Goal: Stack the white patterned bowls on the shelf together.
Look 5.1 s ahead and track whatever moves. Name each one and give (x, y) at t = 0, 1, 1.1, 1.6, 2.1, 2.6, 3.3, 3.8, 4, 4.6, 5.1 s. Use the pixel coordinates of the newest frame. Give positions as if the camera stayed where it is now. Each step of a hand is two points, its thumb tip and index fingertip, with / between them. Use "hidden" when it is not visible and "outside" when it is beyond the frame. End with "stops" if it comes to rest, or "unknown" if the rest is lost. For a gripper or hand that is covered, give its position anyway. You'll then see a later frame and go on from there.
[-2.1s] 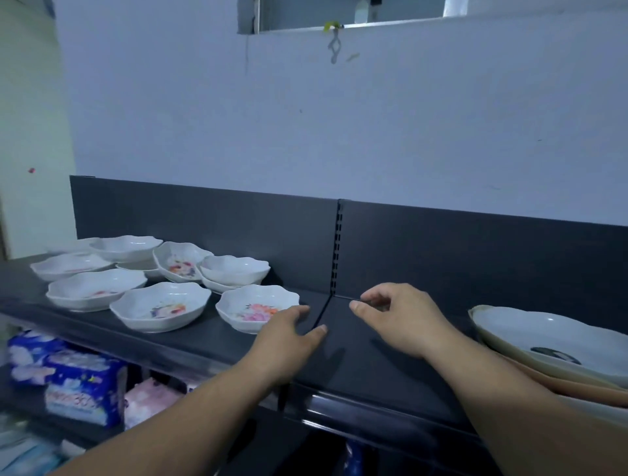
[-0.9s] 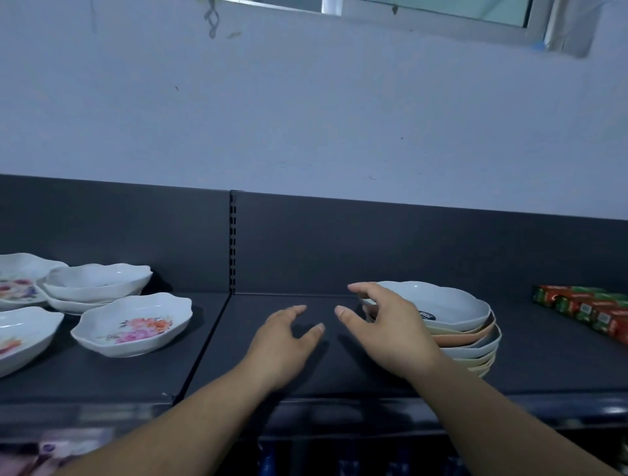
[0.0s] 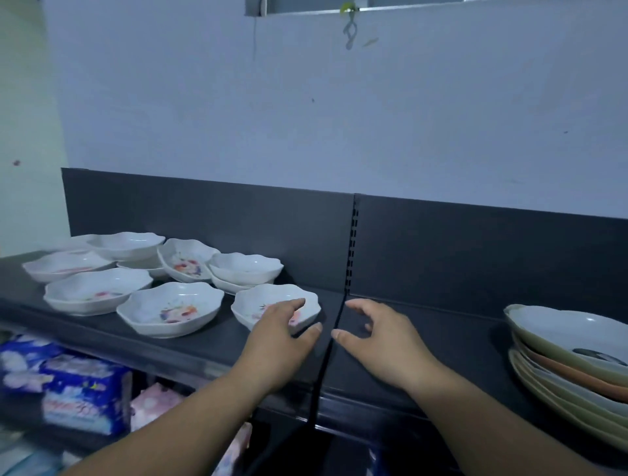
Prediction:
white scalloped bowl with pink and orange flowers: (274, 305) (294, 312) (304, 313) (315, 319) (298, 313) (313, 352) stops
white scalloped bowl with multicolored flowers: (171, 308) (171, 308) (171, 308) (171, 308) (175, 305) (228, 266) (306, 304) (310, 314) (312, 314) (308, 315) (305, 334)
left hand: (320, 322)/(304, 293) (282, 327)/(286, 323) (292, 330)/(299, 322) (276, 315)/(272, 285) (199, 306)/(198, 311) (239, 275)/(233, 280) (291, 325)/(275, 276) (305, 332)/(286, 289) (309, 333)/(291, 287) (307, 336)/(292, 288) (224, 276)/(216, 259)
right hand: (331, 329)/(342, 296) (289, 330)/(296, 302) (291, 332)/(299, 304) (299, 339)/(318, 349) (255, 318)/(281, 314) (271, 261)/(281, 256) (337, 299)/(344, 273) (340, 310)/(349, 289) (340, 310)/(348, 290) (338, 296)/(354, 280) (274, 270)/(283, 262)

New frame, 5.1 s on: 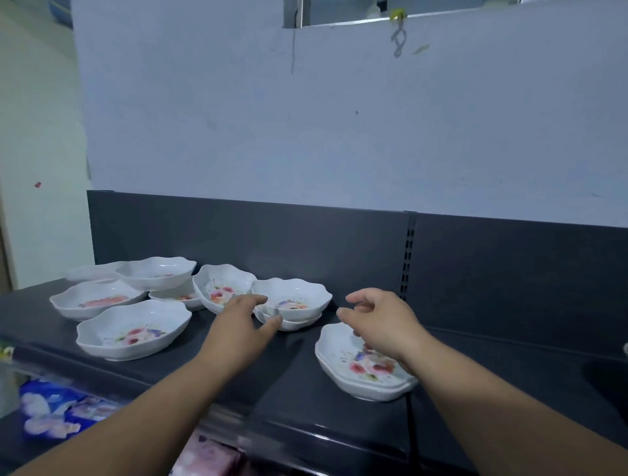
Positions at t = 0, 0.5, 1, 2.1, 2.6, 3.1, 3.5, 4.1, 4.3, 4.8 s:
white scalloped bowl with multicolored flowers: (292, 297) (282, 297) (286, 295) (367, 337) (369, 350) (371, 358) stops
white scalloped bowl with pink and orange flowers: (292, 323) (292, 323) (292, 323) (292, 323) (292, 323) (292, 323) (280, 304) (283, 305) (285, 304) (289, 278)
left hand: (279, 313)/(266, 292) (255, 296)/(249, 274) (261, 302)/(255, 277) (340, 345)/(326, 303) (341, 344)/(329, 304) (286, 317)/(275, 288) (249, 294)/(242, 271) (261, 302)/(255, 282) (261, 302)/(258, 285) (263, 278)/(256, 261)
right hand: (339, 307)/(344, 295) (285, 319)/(295, 297) (297, 315)/(297, 311) (384, 378)/(390, 377) (386, 364)/(392, 357) (340, 332)/(347, 319) (276, 303)/(291, 280) (278, 311)/(304, 298) (278, 314)/(298, 305) (272, 309)/(280, 312)

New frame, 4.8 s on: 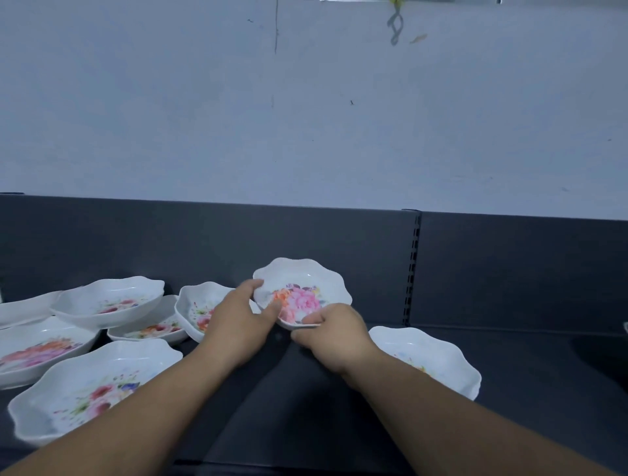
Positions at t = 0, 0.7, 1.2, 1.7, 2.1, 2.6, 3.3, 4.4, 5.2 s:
white scalloped bowl with pink and orange flowers: (301, 293) (412, 332) (424, 365) (422, 388) stops
white scalloped bowl with multicolored flowers: (93, 390) (93, 390) (93, 390) (93, 390) (93, 390) (123, 391) (179, 348) (413, 342) (423, 351)
left hand: (278, 299)/(261, 277) (385, 358)/(346, 313) (379, 369)/(355, 332) (338, 342)/(310, 317) (214, 319)/(203, 295) (107, 345)/(101, 318) (148, 324)/(146, 286) (374, 349)/(365, 317) (368, 325)/(353, 311)
right hand: (296, 335)/(302, 337) (437, 362)/(426, 323) (446, 371)/(433, 331) (404, 338)/(397, 312) (281, 327)/(283, 300) (164, 360)/(191, 335) (215, 352)/(211, 324) (452, 344)/(447, 307) (444, 326)/(447, 299)

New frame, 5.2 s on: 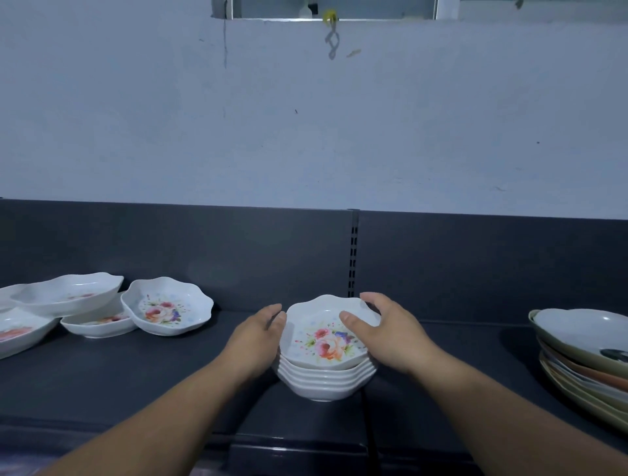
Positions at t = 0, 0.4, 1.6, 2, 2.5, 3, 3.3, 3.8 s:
white scalloped bowl with multicolored flowers: (329, 334) (317, 353) stops
white scalloped bowl with multicolored flowers: (167, 306) (167, 306) (173, 307) (179, 289) (271, 285) (317, 324) (319, 325) (308, 328)
left hand: (282, 311)/(279, 300) (219, 305)/(219, 291) (130, 297)/(132, 287) (126, 284)/(133, 268) (223, 279)/(212, 266) (282, 315)/(270, 308) (277, 312)/(264, 302) (247, 312)/(233, 296)
right hand: (342, 309)/(360, 288) (271, 286)/(289, 264) (158, 329)/(185, 314) (159, 312)/(177, 291) (270, 302)/(279, 296) (328, 350)/(337, 350) (328, 356)/(330, 348) (290, 338)/(294, 319)

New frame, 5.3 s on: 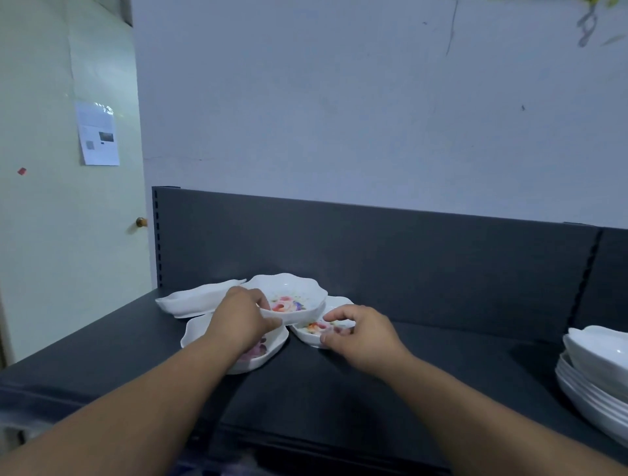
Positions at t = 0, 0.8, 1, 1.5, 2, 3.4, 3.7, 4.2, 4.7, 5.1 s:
white scalloped bowl with multicolored flowers: (285, 298) (370, 281) (428, 278) (622, 315) outside outside stops
white scalloped bowl with multicolored flowers: (323, 324) (323, 324) (323, 324) (323, 324) (323, 324) (323, 324) (323, 324) (325, 320) (340, 323) (399, 306)
left hand: (279, 322)/(266, 318) (372, 311)/(364, 295) (441, 308)/(434, 294) outside outside (491, 330)/(476, 318) (349, 321)/(342, 303) (288, 333)/(281, 313) (306, 326)/(302, 308) (380, 295)/(358, 272)
right hand: (324, 335)/(322, 319) (403, 300)/(420, 264) (482, 306)/(489, 289) outside outside (581, 300)/(580, 287) (416, 302)/(421, 287) (322, 346)/(323, 322) (357, 345)/(355, 348) (420, 330)/(422, 327)

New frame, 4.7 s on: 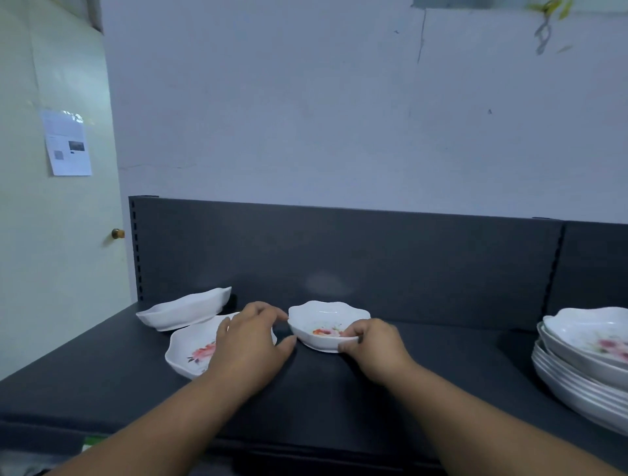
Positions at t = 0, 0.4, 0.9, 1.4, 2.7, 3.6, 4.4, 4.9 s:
white scalloped bowl with multicolored flowers: (328, 326) (375, 304) (513, 276) (572, 322) (578, 324) stops
white scalloped bowl: (185, 309) (185, 309) (185, 309) (185, 309) (185, 309) (204, 306) (233, 281) (382, 275)
left hand: (294, 330)/(289, 312) (366, 295)/(343, 274) (558, 280)/(511, 258) outside/(592, 312) (329, 293)/(306, 279) (187, 317)/(177, 292) (223, 284)/(216, 275) (399, 277)/(398, 267)
right hand: (345, 346)/(343, 349) (405, 327)/(407, 324) (602, 308)/(617, 304) outside (366, 301)/(364, 274) (220, 333)/(233, 290) (277, 311)/(287, 276) (427, 291)/(430, 250)

